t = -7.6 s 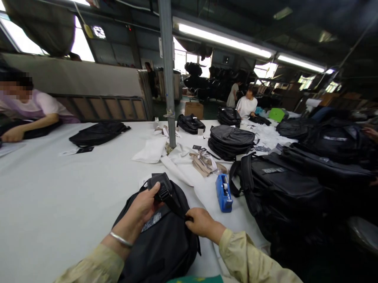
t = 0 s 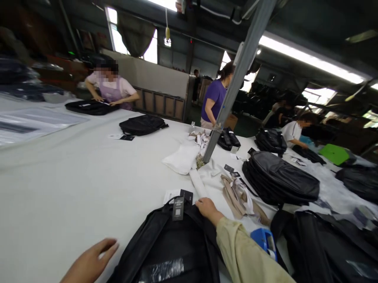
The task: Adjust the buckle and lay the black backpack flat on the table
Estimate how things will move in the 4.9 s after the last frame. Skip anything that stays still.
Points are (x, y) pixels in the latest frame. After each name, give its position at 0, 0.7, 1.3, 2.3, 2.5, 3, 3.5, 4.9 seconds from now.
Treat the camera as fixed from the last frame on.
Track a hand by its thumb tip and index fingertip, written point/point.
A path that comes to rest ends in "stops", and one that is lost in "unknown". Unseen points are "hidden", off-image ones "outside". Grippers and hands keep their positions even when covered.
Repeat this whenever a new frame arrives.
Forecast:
black backpack with hang tags: (165, 266) (178, 228) (184, 227) (180, 231) (179, 230) (178, 239) (171, 268) (180, 270)
right hand: (195, 203)/(196, 205) (192, 210)/(188, 204) (194, 213)/(188, 207) (201, 200)/(202, 202) (191, 213)/(191, 201) (188, 218)/(189, 202) outside/(179, 259) outside

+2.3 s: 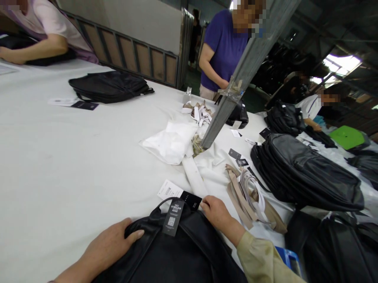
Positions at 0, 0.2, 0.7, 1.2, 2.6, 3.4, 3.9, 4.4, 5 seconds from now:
black backpack with hang tags: (165, 258) (163, 257) (160, 272) outside outside outside outside outside outside
left hand: (142, 226)/(135, 228) (142, 228)/(136, 222) (152, 243)/(159, 218) (156, 250)/(160, 221) outside outside outside outside outside
right hand: (198, 206)/(199, 207) (181, 231)/(182, 209) (177, 237)/(180, 210) outside outside outside outside outside outside

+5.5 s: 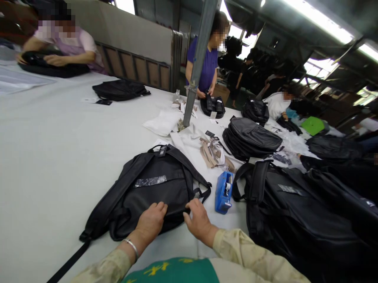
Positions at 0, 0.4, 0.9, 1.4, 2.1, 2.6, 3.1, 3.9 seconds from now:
right hand: (184, 212)/(184, 209) (181, 200)/(183, 197) (187, 203)/(186, 197) (183, 211)/(183, 204) (182, 217)/(185, 198) unknown

